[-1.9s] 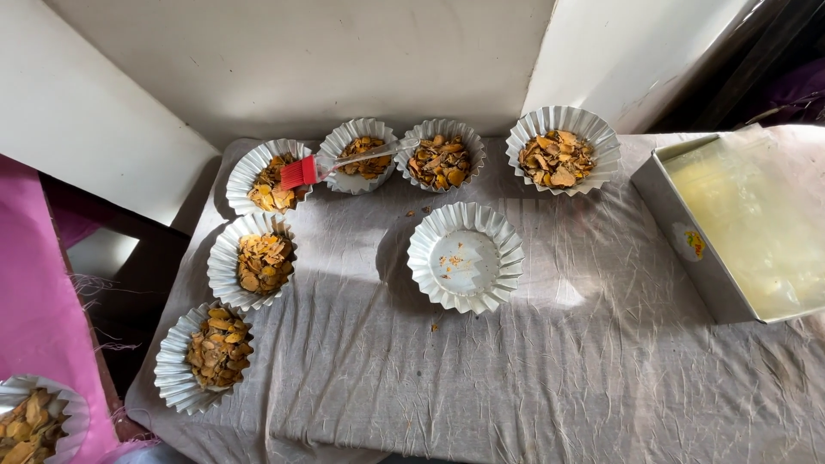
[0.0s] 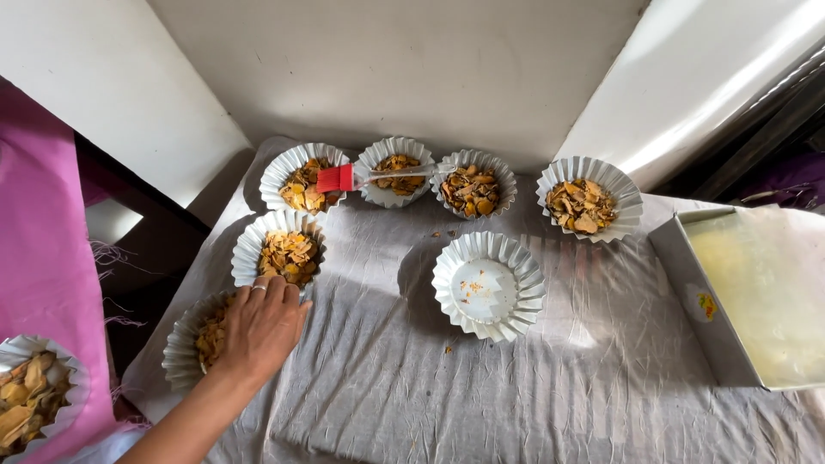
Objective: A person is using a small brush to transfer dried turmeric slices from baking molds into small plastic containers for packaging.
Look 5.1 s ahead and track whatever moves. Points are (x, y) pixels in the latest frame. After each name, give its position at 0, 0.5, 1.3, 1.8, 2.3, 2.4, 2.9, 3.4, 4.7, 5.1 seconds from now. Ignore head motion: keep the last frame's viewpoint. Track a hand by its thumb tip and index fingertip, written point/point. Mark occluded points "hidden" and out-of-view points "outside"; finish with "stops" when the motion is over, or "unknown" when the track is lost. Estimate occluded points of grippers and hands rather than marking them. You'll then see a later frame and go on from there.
fluted metal baking mold: (489, 285) (534, 318) (595, 335) (600, 317) stops
fluted metal mold with turmeric slices: (278, 253) (364, 302) (485, 286) stops
fluted metal mold with turmeric slices: (209, 340) (209, 340) (201, 385) (242, 296) (245, 255) (256, 276) (390, 276) (399, 268) stops
red silicone brush with clear handle: (378, 175) (378, 175) (378, 175) (378, 175) (378, 175) (378, 175) (378, 175) (372, 196) (372, 260) (393, 251)
left hand: (303, 304)/(287, 299) (374, 355)/(378, 341) (275, 444)/(233, 398) (241, 361)/(253, 329) (247, 313)/(255, 285) (263, 334)/(268, 301) (385, 331)/(386, 296) (359, 208)/(366, 190) (430, 279)/(402, 252) (455, 275)/(437, 254)

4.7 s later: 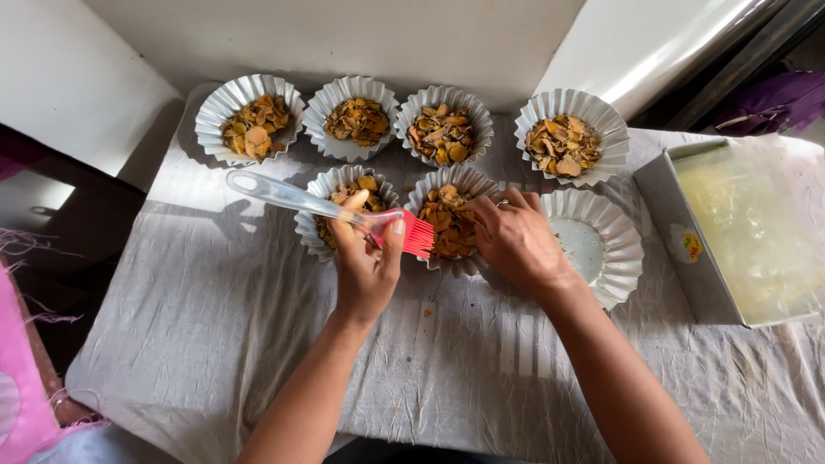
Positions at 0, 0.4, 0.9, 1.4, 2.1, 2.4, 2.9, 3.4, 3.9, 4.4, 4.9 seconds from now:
red silicone brush with clear handle: (333, 210) (355, 198) (430, 240) (385, 235) (372, 228) (377, 230) (373, 237) (403, 235) (375, 234) (381, 242) (391, 241)
left hand: (400, 225)/(366, 197) (428, 218)/(406, 197) (468, 226)/(465, 209) (441, 212)/(429, 192) (435, 210)/(427, 192) (436, 207)/(425, 189) (438, 215)/(427, 195) (452, 219)/(445, 200) (436, 211)/(422, 190) (449, 219)/(435, 197) (453, 226)/(443, 205)
right hand: (472, 231)/(477, 222) (478, 221)/(475, 211) (497, 222)/(493, 210) (490, 233)/(491, 216) (548, 223)/(553, 209) (491, 213)/(489, 191) (474, 207)/(471, 196) (496, 211)/(499, 201) (510, 228)/(514, 205) (475, 217)/(474, 204) (562, 225)/(561, 211)

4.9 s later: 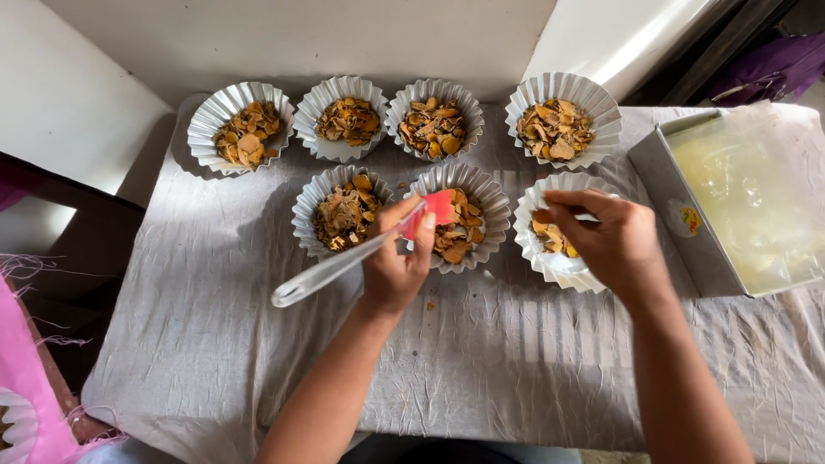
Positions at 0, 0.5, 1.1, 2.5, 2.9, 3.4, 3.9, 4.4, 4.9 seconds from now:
red silicone brush with clear handle: (371, 245) (346, 242) (356, 227) (345, 240) (355, 249) (371, 257) (357, 258) (353, 247) (388, 252)
left hand: (433, 224)/(421, 205) (403, 209)/(385, 190) (420, 215)/(405, 198) (412, 214)/(396, 195) (424, 220)/(413, 201) (433, 222)/(417, 204) (425, 221)/(404, 205) (424, 216)/(405, 199) (448, 226)/(437, 207)
right hand: (544, 216)/(542, 201) (446, 226)/(445, 204) (447, 216)/(446, 193) (452, 227)/(451, 212) (455, 220)/(455, 213) (570, 242)/(568, 227) (435, 249)/(439, 231) (457, 238)/(453, 219) (475, 232)/(470, 198)

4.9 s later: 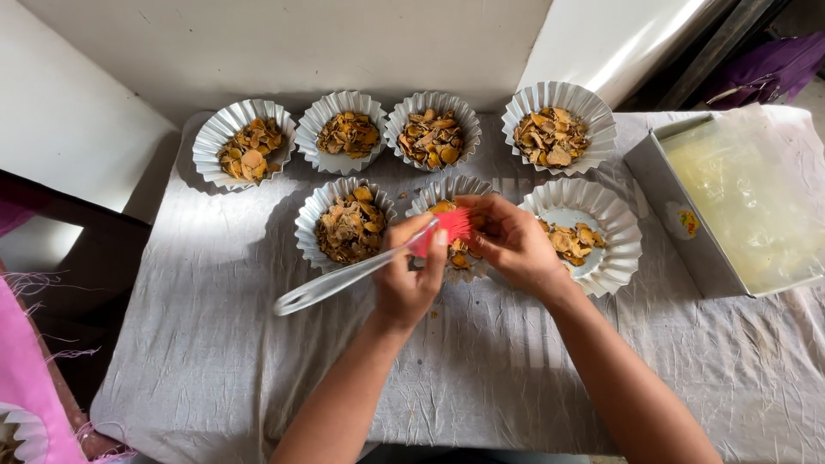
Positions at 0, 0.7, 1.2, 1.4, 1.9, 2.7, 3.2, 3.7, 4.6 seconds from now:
red silicone brush with clear handle: (379, 262) (342, 245) (383, 252) (354, 246) (349, 249) (362, 238) (362, 240) (355, 234) (362, 235)
left hand: (438, 236)/(426, 217) (406, 217)/(387, 200) (437, 234)/(425, 216) (413, 222)/(398, 203) (409, 219)/(391, 201) (418, 215)/(404, 197) (420, 215)/(405, 197) (412, 213)/(397, 196) (418, 217)/(403, 199)
right hand: (464, 241)/(458, 207) (440, 254)/(439, 226) (461, 230)/(459, 223) (534, 229)/(535, 215) (440, 232)/(435, 221) (527, 233)/(531, 214) (450, 228)/(452, 221) (498, 216)/(499, 202) (447, 231)/(455, 226)

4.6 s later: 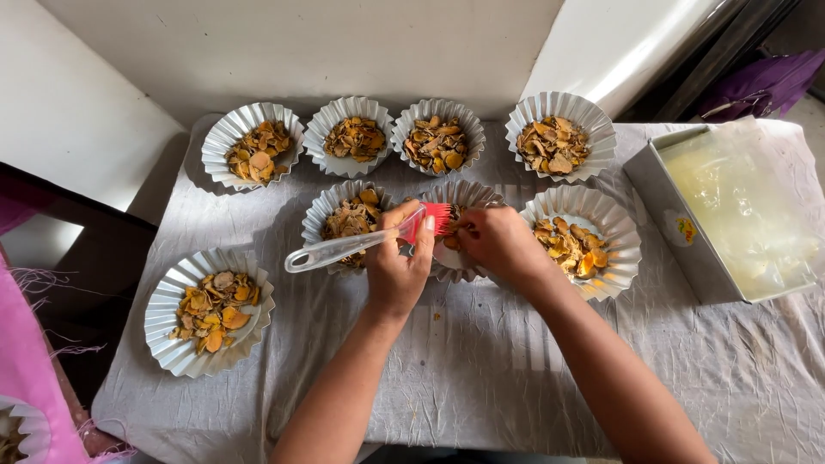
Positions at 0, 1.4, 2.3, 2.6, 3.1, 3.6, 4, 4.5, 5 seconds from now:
red silicone brush with clear handle: (374, 237) (359, 245) (363, 242) (357, 246) (367, 243) (373, 239) (372, 239) (373, 239) (359, 243)
left hand: (430, 220)/(415, 203) (418, 219)/(402, 202) (420, 219)/(405, 203) (414, 217)/(397, 201) (427, 222)/(412, 205) stops
right hand: (455, 236)/(462, 231) (452, 235)/(455, 229) (529, 239)/(528, 216) (437, 250)/(439, 224) (452, 224)/(452, 216) (514, 208)/(517, 200) (551, 233)/(553, 213) (453, 245)/(461, 236) (465, 200)/(465, 195)

